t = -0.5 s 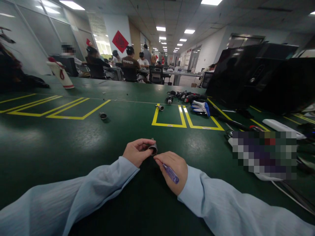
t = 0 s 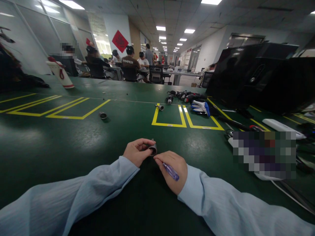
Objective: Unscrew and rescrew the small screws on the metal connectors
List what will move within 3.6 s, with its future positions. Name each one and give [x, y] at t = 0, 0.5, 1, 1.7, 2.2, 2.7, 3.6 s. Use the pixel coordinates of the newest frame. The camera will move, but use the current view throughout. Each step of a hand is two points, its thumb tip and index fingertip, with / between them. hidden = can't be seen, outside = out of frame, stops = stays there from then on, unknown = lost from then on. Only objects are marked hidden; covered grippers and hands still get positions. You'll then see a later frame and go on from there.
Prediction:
purple-handled screwdriver: [168, 168] [173, 161] [174, 150] [177, 151] [171, 159] [168, 168] [169, 168]
cylindrical metal connector: [153, 148] [152, 149] [150, 147] [151, 145] [153, 146] [154, 148] [78, 119]
left hand: [155, 151]/[155, 144] [154, 150]/[154, 143] [151, 148]/[152, 141] [153, 148]/[154, 140] [154, 151]/[156, 141] [153, 150]/[155, 144] [79, 119]/[79, 115]
right hand: [158, 162]/[152, 162] [163, 156]/[157, 160] [163, 148]/[161, 157] [166, 148]/[161, 153] [160, 155]/[153, 157] [157, 162]/[151, 161] [156, 164]/[151, 165]

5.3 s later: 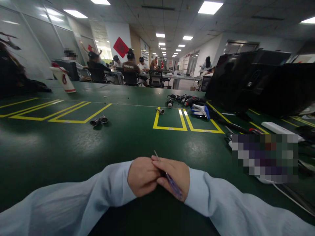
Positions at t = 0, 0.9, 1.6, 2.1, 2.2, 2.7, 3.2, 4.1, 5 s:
purple-handled screwdriver: [171, 180] [168, 183] [179, 180] [191, 158] [190, 161] [183, 174] [184, 164] [183, 167] [183, 164]
cylindrical metal connector: [104, 121] [106, 120] [153, 161] [157, 162] [157, 161] [158, 161] [158, 160] [160, 162] [158, 159]
left hand: [157, 179]/[164, 179] [111, 121]/[106, 122] [161, 162]/[155, 158] [166, 167]/[161, 160] [165, 163]/[159, 161] [164, 161]/[158, 163] stops
right hand: [159, 185]/[153, 167] [158, 181]/[153, 173] [167, 179]/[161, 176] [183, 156]/[185, 157] [181, 162]/[183, 161] [173, 170]/[165, 176] [174, 160]/[168, 166] [172, 163]/[172, 168] [174, 161]/[173, 166]

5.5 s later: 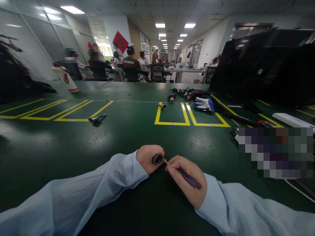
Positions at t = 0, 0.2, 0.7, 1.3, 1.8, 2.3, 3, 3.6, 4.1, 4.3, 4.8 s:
purple-handled screwdriver: [184, 174] [186, 165] [186, 164] [185, 163] [185, 160] [187, 172] [188, 164] [186, 163] stops
right hand: [172, 170]/[170, 175] [173, 162]/[172, 170] [173, 159]/[172, 166] [174, 159]/[172, 165] [175, 156]/[176, 163] [174, 166]/[172, 172] [176, 158]/[175, 167] [176, 157]/[173, 166] [175, 156]/[176, 164] stops

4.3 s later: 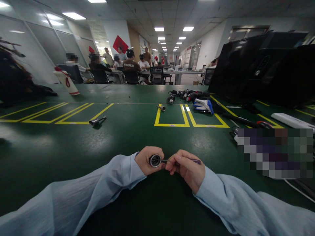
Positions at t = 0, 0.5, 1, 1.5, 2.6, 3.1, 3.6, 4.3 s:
purple-handled screwdriver: [184, 161] [183, 161] [183, 173] [182, 172] [182, 172] [180, 172] [177, 167] [182, 163]
cylindrical metal connector: [155, 161] [155, 161] [153, 154] [150, 150] [148, 146] [135, 124] [140, 112] [175, 118]
left hand: [167, 166]/[160, 165] [167, 167]/[160, 165] [165, 161]/[159, 158] [163, 156]/[158, 154] [160, 148]/[156, 147] [145, 123]/[140, 123] [144, 114]/[143, 111] [151, 126]/[150, 121]
right hand: [175, 156]/[175, 164] [174, 157]/[174, 165] [172, 171]/[168, 175] [172, 172]/[168, 174] [173, 173]/[168, 173] [171, 172]/[165, 172] [168, 167]/[164, 168] [174, 163]/[169, 159]

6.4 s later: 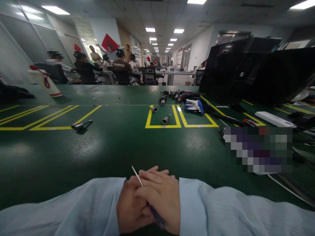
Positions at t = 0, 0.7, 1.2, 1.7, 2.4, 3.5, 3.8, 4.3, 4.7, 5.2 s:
purple-handled screwdriver: [151, 206] [149, 203] [164, 215] [177, 182] [176, 167] [176, 164] [173, 171] [175, 167] [178, 159] [178, 162]
cylindrical metal connector: [81, 125] [82, 124] [141, 166] [145, 155] [148, 157] [149, 156] [151, 159] [149, 156] [150, 158] [152, 161]
left hand: [155, 220]/[177, 205] [89, 125]/[86, 124] [151, 160]/[153, 154] [161, 158]/[152, 152] [160, 156]/[153, 159] [159, 154]/[153, 158] [159, 158]/[155, 161] [161, 158]/[154, 159] [160, 160]/[154, 161] [160, 160]/[157, 162]
right hand: [142, 215]/[132, 198] [141, 220]/[134, 192] [148, 220]/[139, 213] [166, 177]/[157, 178] [163, 163]/[162, 169] [164, 160]/[162, 165] [162, 164]/[161, 173] [164, 161]/[160, 170] [168, 151]/[166, 162] [165, 156]/[164, 169]

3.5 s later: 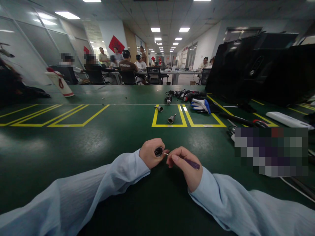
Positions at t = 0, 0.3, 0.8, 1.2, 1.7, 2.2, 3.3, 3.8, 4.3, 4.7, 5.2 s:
purple-handled screwdriver: [185, 161] [183, 167] [184, 163] [187, 155] [187, 158] [186, 160] [185, 154] [183, 162] [186, 150] [185, 153] [186, 150]
left hand: [167, 151]/[162, 155] [168, 155]/[164, 157] [169, 154]/[163, 155] [169, 156]/[163, 157] [169, 157]/[165, 158] [168, 155]/[163, 156] [167, 149]/[161, 151] [167, 154]/[164, 154] [166, 154]/[164, 155] [167, 155]/[165, 157] [167, 152]/[164, 154]
right hand: [173, 156]/[171, 161] [172, 159]/[171, 168] [173, 157]/[170, 165] [177, 148]/[175, 158] [174, 152]/[174, 165] [174, 153]/[172, 164] [174, 149]/[173, 155] [170, 156]/[170, 164] [175, 142]/[173, 153] [171, 147]/[172, 159] [177, 141]/[176, 151]

